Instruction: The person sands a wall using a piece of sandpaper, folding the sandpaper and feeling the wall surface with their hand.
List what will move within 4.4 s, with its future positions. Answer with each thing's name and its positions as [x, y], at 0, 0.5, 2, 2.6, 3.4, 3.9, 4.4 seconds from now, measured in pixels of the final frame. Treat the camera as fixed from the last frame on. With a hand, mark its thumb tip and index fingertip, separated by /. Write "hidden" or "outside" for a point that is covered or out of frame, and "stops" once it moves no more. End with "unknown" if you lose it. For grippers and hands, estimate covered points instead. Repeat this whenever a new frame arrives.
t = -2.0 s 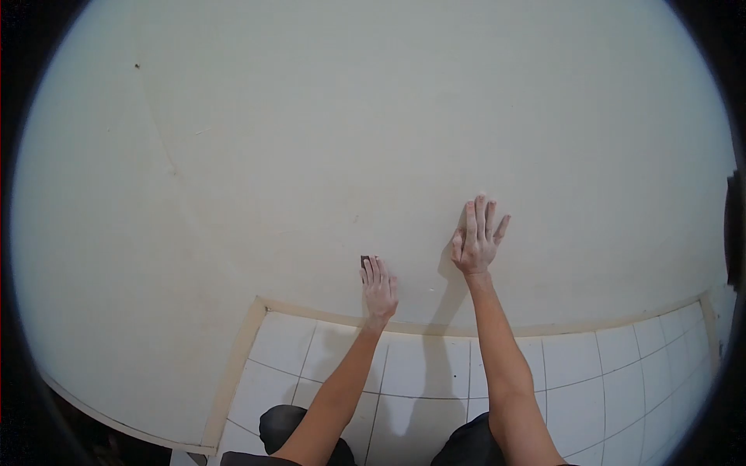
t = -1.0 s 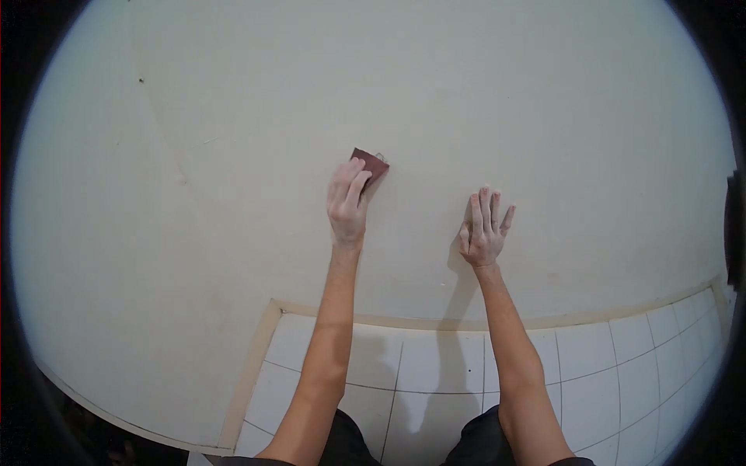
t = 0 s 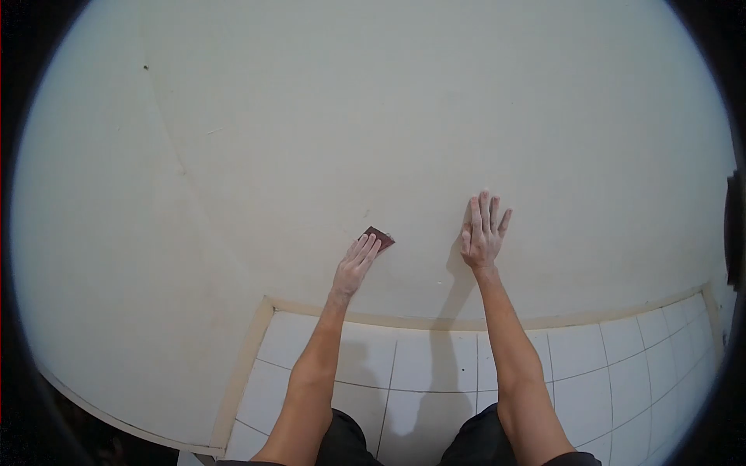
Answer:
reddish-brown sandpaper: [377, 240] [386, 163] [402, 178] [440, 143] [410, 155] [407, 163] [413, 212]
left hand: [368, 258]/[379, 239] [386, 178]/[381, 160] [389, 182]/[384, 164] [386, 169]/[386, 171] [398, 192]/[405, 161] [393, 187]/[403, 161] [396, 229]/[406, 210]
right hand: [469, 224]/[475, 195] [430, 181]/[435, 151] [412, 187]/[417, 161] [436, 162]/[433, 136] [421, 182]/[415, 150] [423, 182]/[411, 156] [433, 230]/[419, 209]

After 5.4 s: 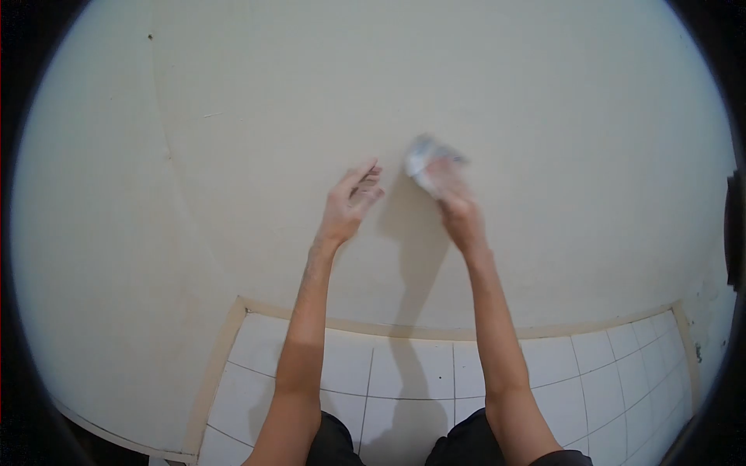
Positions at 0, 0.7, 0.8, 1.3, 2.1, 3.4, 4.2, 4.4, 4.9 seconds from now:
reddish-brown sandpaper: [432, 162] [462, 147] [551, 150] [423, 73] [433, 40] [529, 87] [471, 88] [411, 191] [457, 132]
left hand: [373, 191]/[373, 164] [381, 184]/[355, 147] [370, 198]/[341, 143] [370, 234]/[324, 165] [365, 250]/[320, 177] [366, 250]/[326, 176] unknown
right hand: [441, 196]/[431, 170] [475, 175]/[470, 140] [548, 178]/[554, 139] [436, 111]/[429, 70] [450, 79]/[438, 41] [523, 118]/[531, 82] [467, 126]/[472, 89] [438, 214]/[417, 199] [461, 163]/[458, 127]

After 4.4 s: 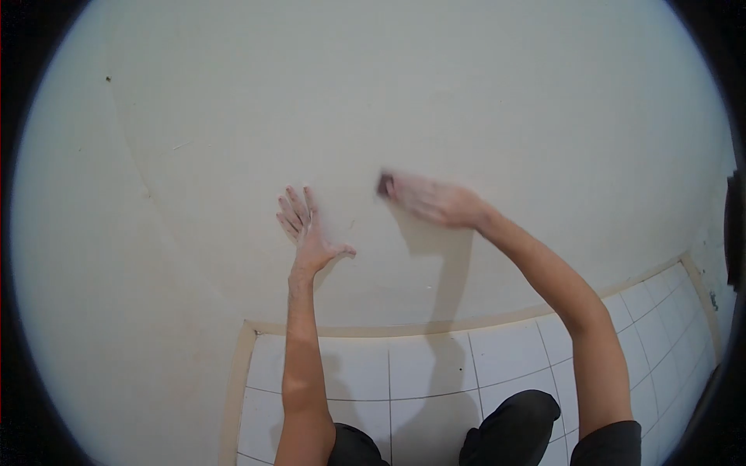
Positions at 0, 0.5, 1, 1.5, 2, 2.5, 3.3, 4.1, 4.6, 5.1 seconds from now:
reddish-brown sandpaper: [389, 186] [423, 119] [435, 190] [434, 195] [366, 240] [417, 30] [399, 21] [405, 41] [425, 157] [414, 253]
right hand: [421, 205]/[397, 193] [433, 149]/[423, 113] [460, 210]/[440, 190] [462, 207]/[442, 194] [394, 249]/[368, 240] [429, 67]/[417, 27] [412, 56]/[400, 19] [419, 79]/[401, 47] [463, 169]/[433, 161] [443, 256]/[418, 257]

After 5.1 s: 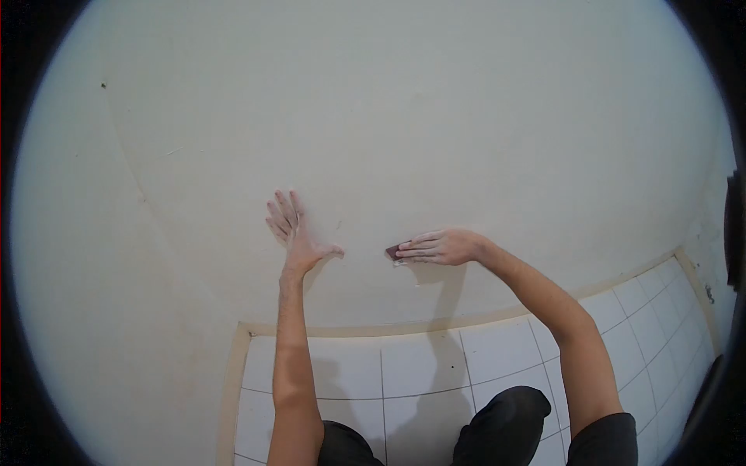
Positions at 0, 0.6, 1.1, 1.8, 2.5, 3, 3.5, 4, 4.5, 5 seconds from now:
reddish-brown sandpaper: [397, 253] [413, 274] [362, 52] [341, 80] [353, 135] [370, 235] [366, 46] [409, 255] [399, 93] [409, 213]
right hand: [426, 255]/[401, 257] [437, 273]/[413, 273] [387, 88]/[363, 58] [358, 117]/[345, 82] [383, 164]/[362, 137] [397, 253]/[373, 239] [381, 90]/[367, 55] [421, 275]/[407, 254] [393, 134]/[394, 95] [423, 236]/[408, 215]

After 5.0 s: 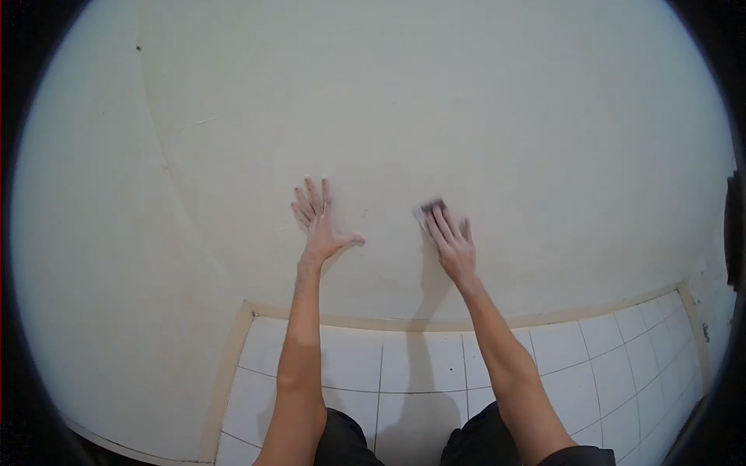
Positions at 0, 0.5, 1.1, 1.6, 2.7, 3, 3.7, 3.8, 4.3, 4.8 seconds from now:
reddish-brown sandpaper: [431, 213] [415, 172] [384, 50] [410, 239] [421, 85] [436, 249] [412, 266] [439, 246] [372, 210] [467, 96]
left hand: [368, 246]/[322, 180] [368, 245]/[322, 179] [367, 242]/[324, 180] [352, 216]/[325, 180] [348, 209]/[322, 178] stops
right hand: [442, 238]/[431, 215] [421, 205]/[413, 173] [393, 102]/[375, 64] [436, 244]/[415, 237] [437, 135]/[413, 101] [456, 264]/[437, 250] [437, 273]/[410, 266] [465, 258]/[441, 248] [403, 234]/[375, 216] [463, 136]/[459, 104]

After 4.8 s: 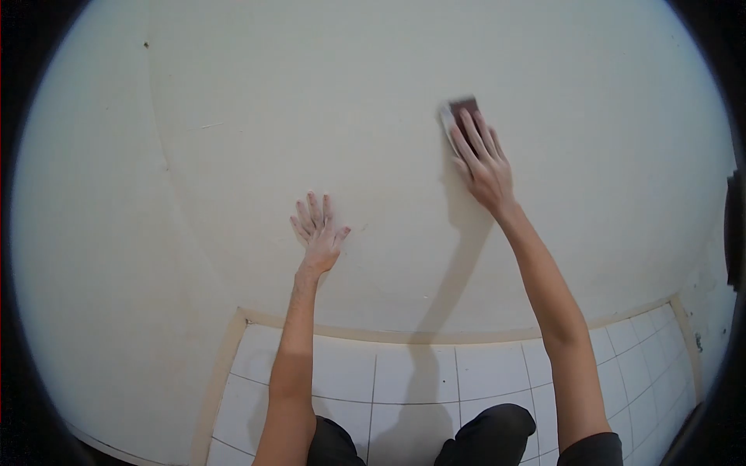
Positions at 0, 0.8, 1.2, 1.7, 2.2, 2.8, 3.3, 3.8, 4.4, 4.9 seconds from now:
reddish-brown sandpaper: [463, 120] [390, 228] [390, 187] [304, 181] [375, 195] [378, 200] [347, 224] [329, 238] [344, 238] [327, 238]
left hand: [347, 228]/[323, 195] [345, 219]/[341, 192] [385, 201]/[384, 185] [303, 197]/[299, 178] [360, 223]/[371, 194] [360, 225]/[373, 198] [331, 243]/[341, 218] [322, 252]/[328, 228] [333, 248]/[340, 229] [320, 256]/[321, 229]
right hand: [458, 159]/[455, 129] [404, 245]/[399, 231] [412, 194]/[406, 187] [438, 187]/[432, 173] [425, 241]/[431, 215] unknown

